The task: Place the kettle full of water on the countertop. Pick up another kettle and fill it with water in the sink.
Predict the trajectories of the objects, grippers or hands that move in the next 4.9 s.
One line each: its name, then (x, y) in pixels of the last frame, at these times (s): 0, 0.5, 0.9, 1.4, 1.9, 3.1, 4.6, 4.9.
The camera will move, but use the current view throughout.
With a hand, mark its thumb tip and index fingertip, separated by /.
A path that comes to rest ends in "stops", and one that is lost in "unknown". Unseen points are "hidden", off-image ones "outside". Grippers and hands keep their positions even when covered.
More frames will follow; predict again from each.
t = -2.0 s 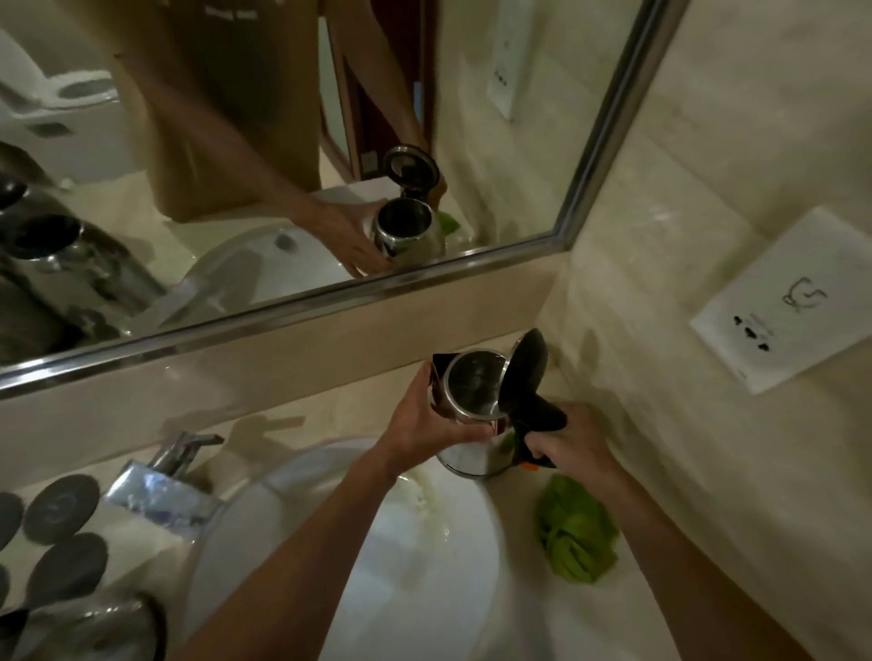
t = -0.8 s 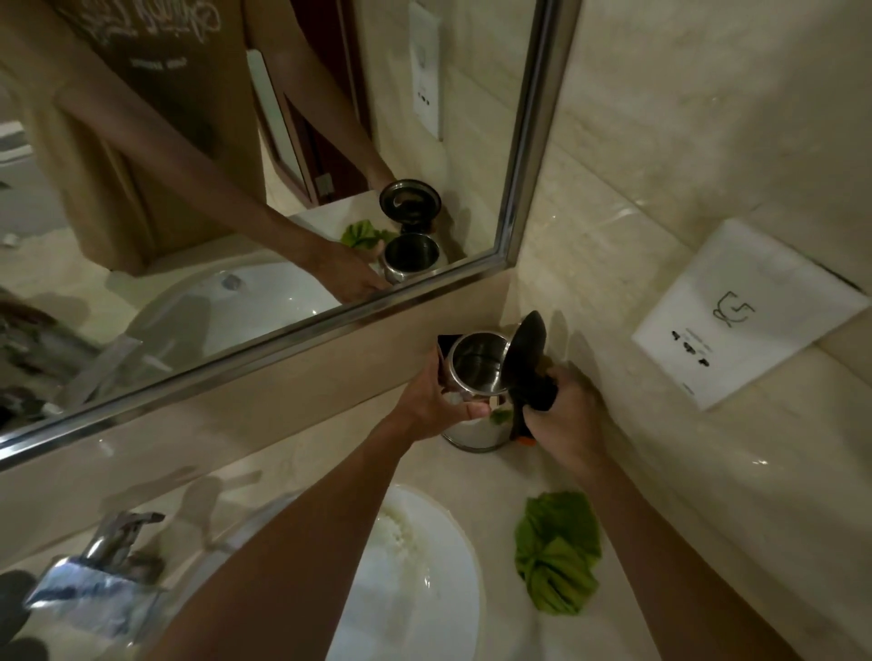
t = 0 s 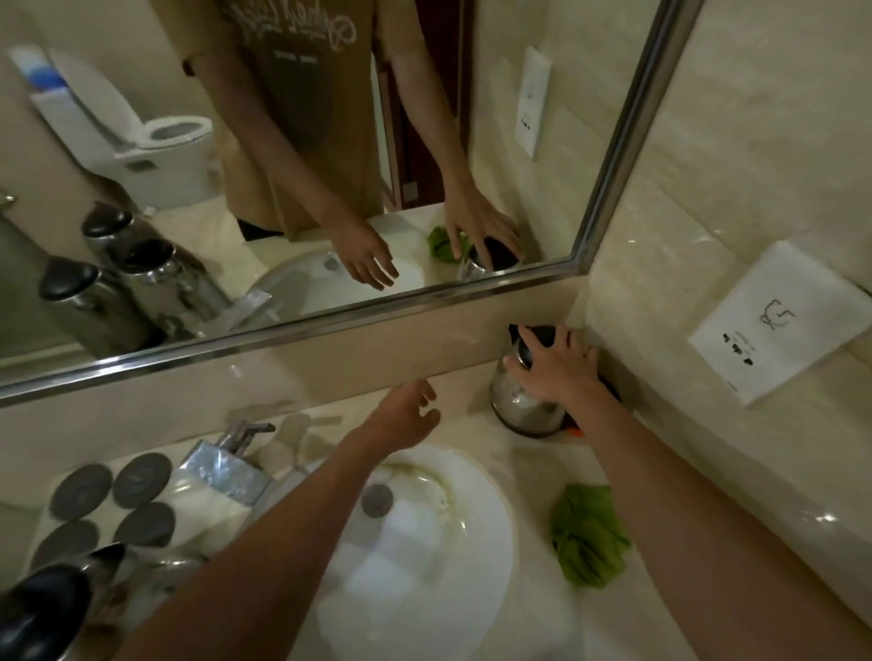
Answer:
steel kettle with black lid and handle: (116, 600) (116, 600) (178, 577) (199, 561) (221, 580) (356, 563) (349, 546) (351, 544)
left hand: (435, 409)/(431, 396) (280, 467)/(280, 469) (74, 585)/(81, 568) (27, 640)/(29, 592) outside/(73, 618) (301, 590)/(274, 558) (306, 553)/(283, 526) (309, 538)/(284, 518)
right hand: (508, 354)/(525, 325) (319, 452)/(345, 446) (97, 632)/(128, 654) outside outside (339, 597)/(340, 598) (335, 550)/(337, 538) (333, 543)/(334, 532)

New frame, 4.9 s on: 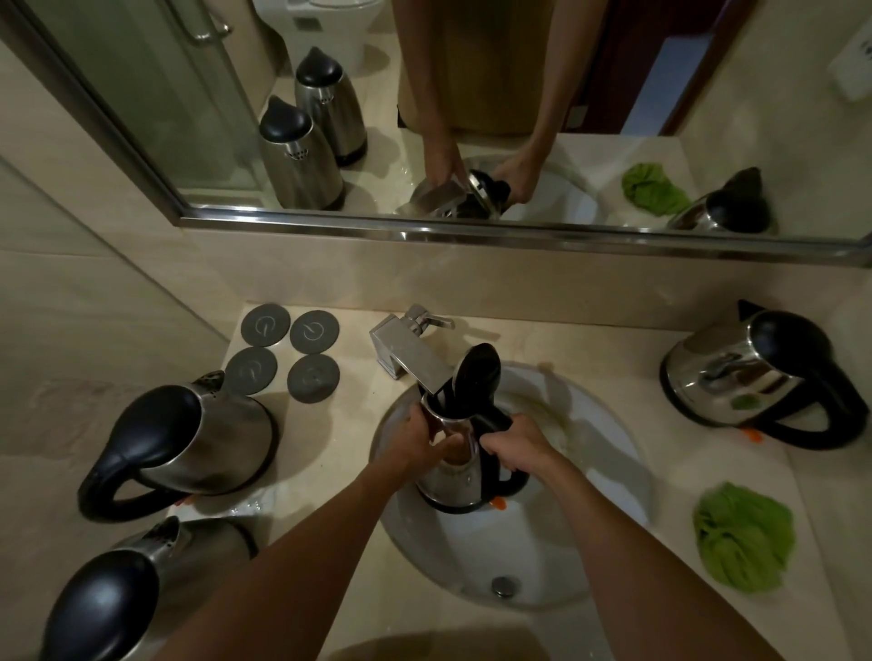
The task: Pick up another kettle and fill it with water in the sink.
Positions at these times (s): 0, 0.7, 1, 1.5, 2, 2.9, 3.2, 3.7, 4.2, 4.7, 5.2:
right hand: (489, 450)/(490, 441) (479, 435)/(487, 427) (471, 431)/(488, 425) (468, 431)/(483, 423) (480, 451)/(489, 435) (497, 454)/(494, 441) stops

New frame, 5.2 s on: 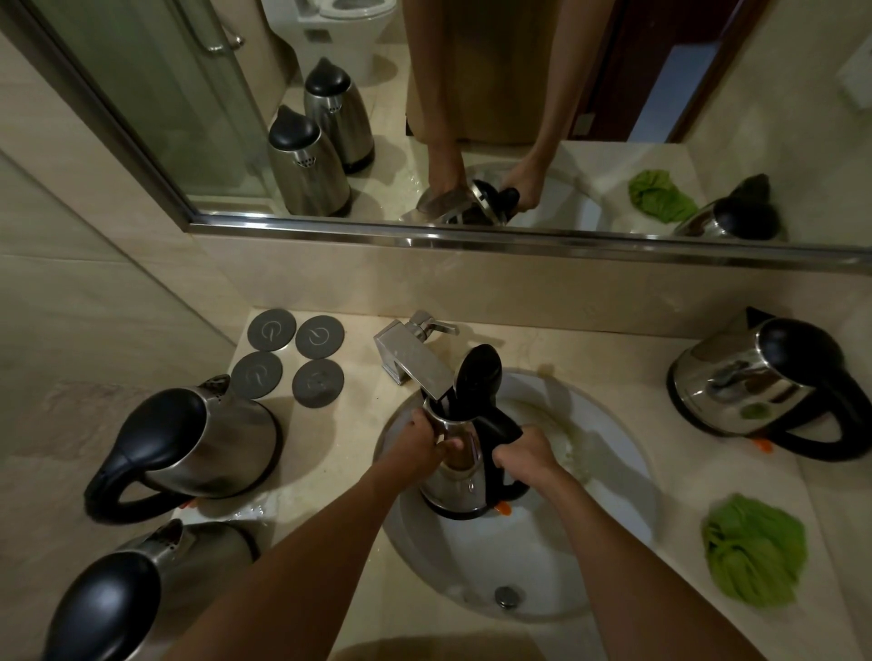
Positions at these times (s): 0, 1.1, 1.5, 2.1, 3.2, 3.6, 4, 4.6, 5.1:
left hand: (458, 443)/(431, 414) (459, 440)/(433, 412) (458, 439)/(431, 410) (459, 441)/(430, 415) (466, 438)/(424, 405) (487, 457)/(416, 399) (484, 458)/(428, 411) (486, 461)/(433, 416) (484, 458)/(429, 407)

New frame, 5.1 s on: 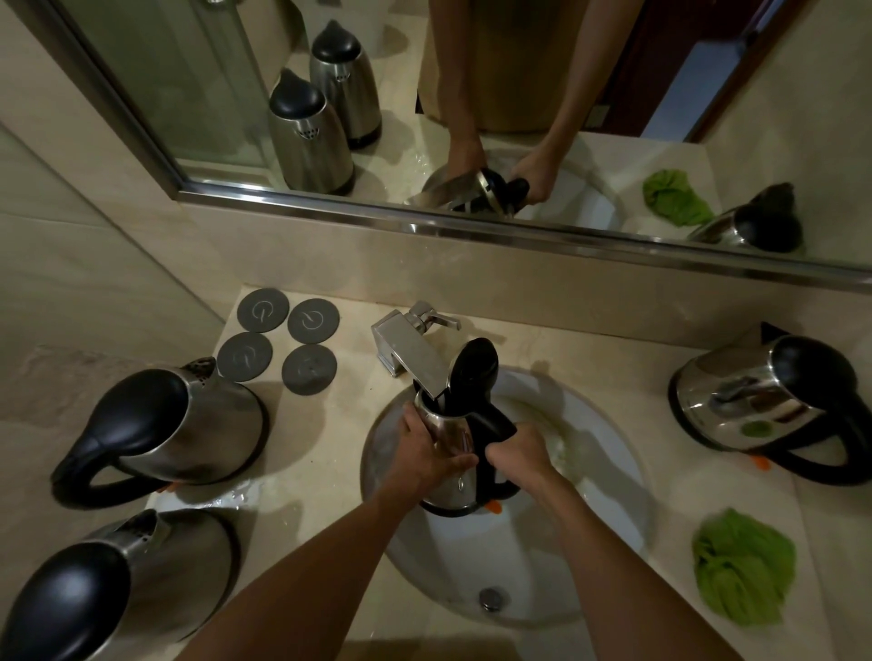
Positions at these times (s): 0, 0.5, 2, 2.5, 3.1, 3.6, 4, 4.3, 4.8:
left hand: (477, 459)/(423, 402) (477, 461)/(420, 400) (475, 468)/(425, 407) (468, 467)/(417, 408) (465, 465)/(428, 414) stops

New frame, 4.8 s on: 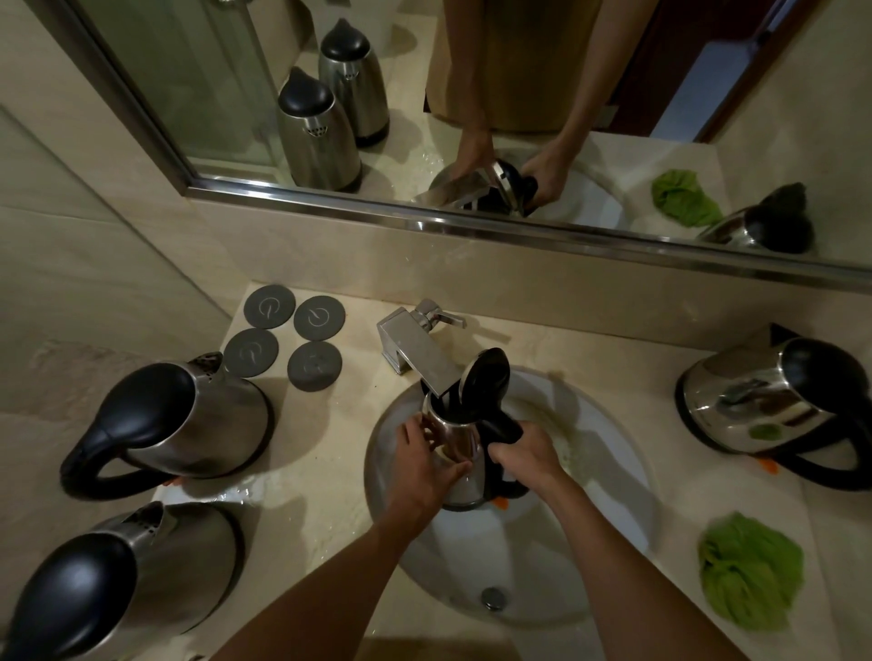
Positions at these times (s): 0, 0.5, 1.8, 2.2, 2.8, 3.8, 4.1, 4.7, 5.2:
steel kettle with black lid and handle: (462, 444) (462, 437) (461, 436) (458, 434) (449, 431) (459, 433) stops
left hand: (472, 466)/(434, 418) (470, 462)/(433, 412) (468, 465)/(430, 419) (461, 460)/(428, 418) (447, 462)/(414, 414) (451, 454)/(424, 414) (456, 456)/(429, 421) (467, 458)/(432, 409) (474, 457)/(438, 404)

